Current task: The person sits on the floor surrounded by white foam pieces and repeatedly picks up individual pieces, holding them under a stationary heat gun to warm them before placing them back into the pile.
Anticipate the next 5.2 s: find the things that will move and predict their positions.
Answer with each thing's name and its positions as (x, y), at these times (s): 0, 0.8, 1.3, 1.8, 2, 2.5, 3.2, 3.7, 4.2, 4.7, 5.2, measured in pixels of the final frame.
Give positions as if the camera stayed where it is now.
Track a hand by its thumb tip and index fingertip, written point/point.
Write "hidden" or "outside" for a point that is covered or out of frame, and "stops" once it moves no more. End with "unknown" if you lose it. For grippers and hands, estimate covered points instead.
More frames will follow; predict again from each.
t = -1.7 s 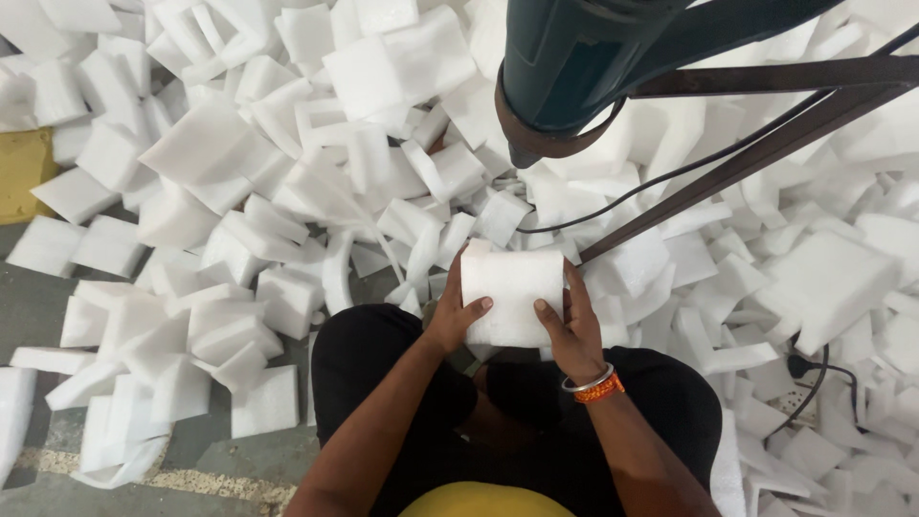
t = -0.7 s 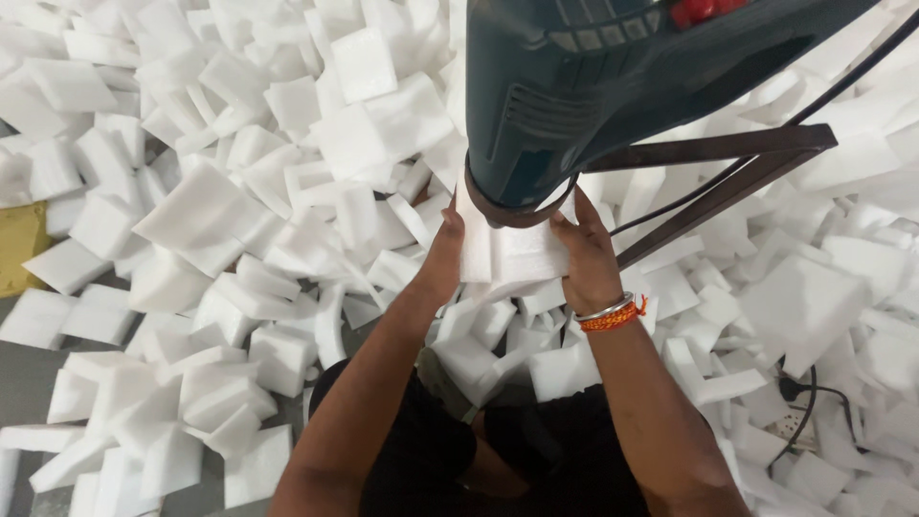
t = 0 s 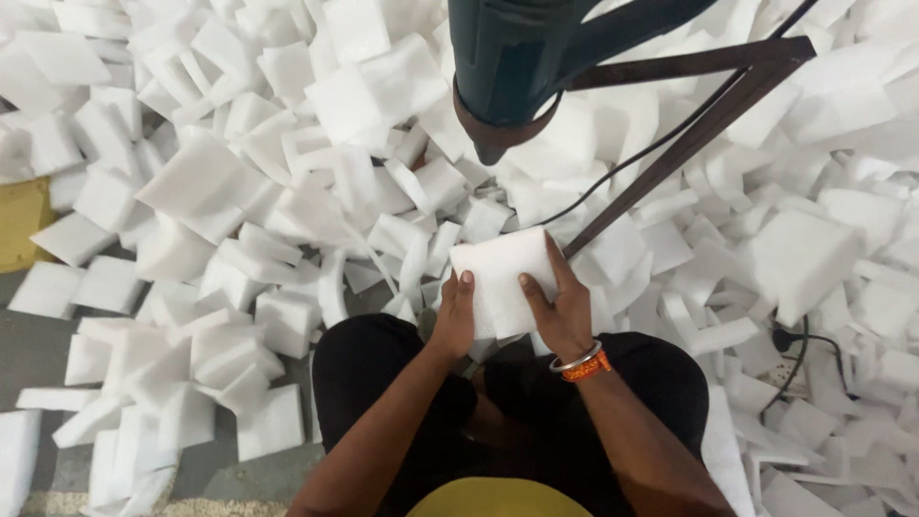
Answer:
white foam corner piece: (504, 281) (520, 303) (518, 283) (504, 205) (502, 196) (498, 213) (498, 241) (493, 194) (482, 188) (491, 259) (495, 269)
left hand: (466, 272)/(471, 261) (495, 327)/(455, 238) (476, 263)/(464, 225) (455, 173)/(448, 144) (449, 151)/(443, 119) (448, 190)/(438, 157) (483, 290)/(452, 214) (454, 180)/(451, 159) (449, 191)/(441, 149) (462, 273)/(450, 223) (467, 296)/(449, 225)
right hand: (522, 276)/(547, 232) (568, 300)/(560, 259) (549, 287)/(558, 237) (545, 199)/(543, 170) (544, 175)/(540, 145) (527, 206)/(534, 175) (561, 229)/(569, 198) (533, 179)/(536, 149) (519, 177)/(517, 150) (525, 250)/(528, 221) (529, 254)/(538, 221)

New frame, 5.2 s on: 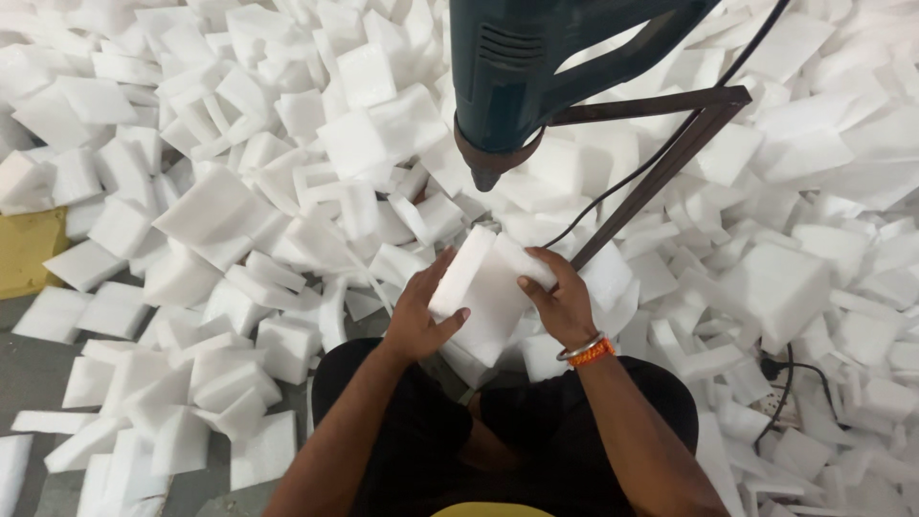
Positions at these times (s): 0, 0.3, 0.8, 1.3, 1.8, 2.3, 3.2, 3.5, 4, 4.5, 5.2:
white foam corner piece: (490, 292) (479, 256) (479, 254) (475, 294) (495, 296) (479, 256) (468, 228) (425, 302) outside hidden hidden
left hand: (464, 314)/(449, 252) (445, 268)/(442, 206) (440, 278)/(450, 213) (446, 319)/(435, 255) (457, 321)/(445, 274) (432, 270)/(430, 257) (412, 234)/(408, 223) (383, 301)/(362, 280) outside (203, 389)/(196, 383) (373, 245)/(354, 219)
right hand: (520, 279)/(528, 251) (513, 237)/(515, 211) (506, 233)/(506, 212) (502, 278)/(510, 243) (531, 290)/(545, 260) (512, 220)/(538, 193) (528, 197)/(531, 189) (461, 265)/(472, 242) (435, 306)/(431, 291) (429, 402)/(417, 372) (444, 399)/(428, 367)

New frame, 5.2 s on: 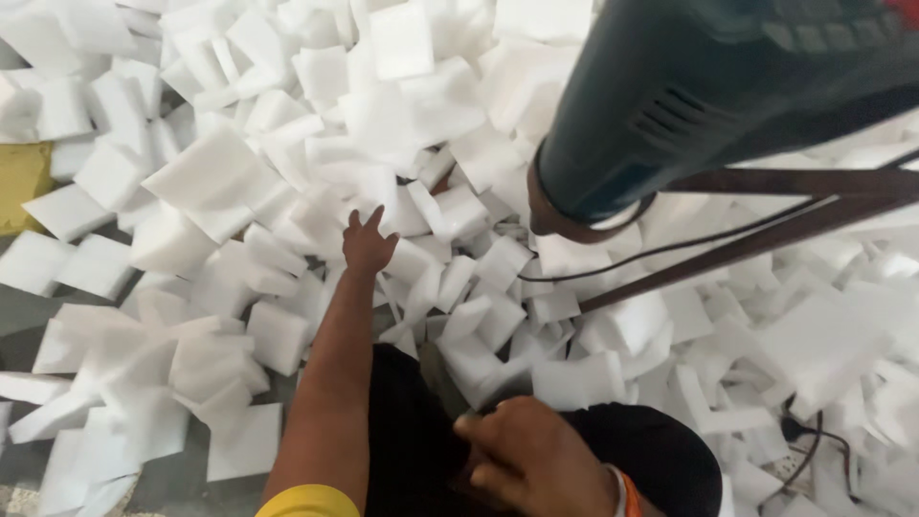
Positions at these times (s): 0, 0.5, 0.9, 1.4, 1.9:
folded white foam piece: (342, 205) (467, 286) (478, 357) (497, 344) (518, 356)
left hand: (397, 233)/(379, 201) (461, 342)/(456, 325) (503, 431)/(511, 419) (492, 369)/(465, 314) (467, 358)/(460, 326)
right hand: (483, 474)/(468, 432) (554, 346)/(533, 332) (536, 370)/(539, 359) (518, 359)/(534, 330) (532, 332)/(534, 326)

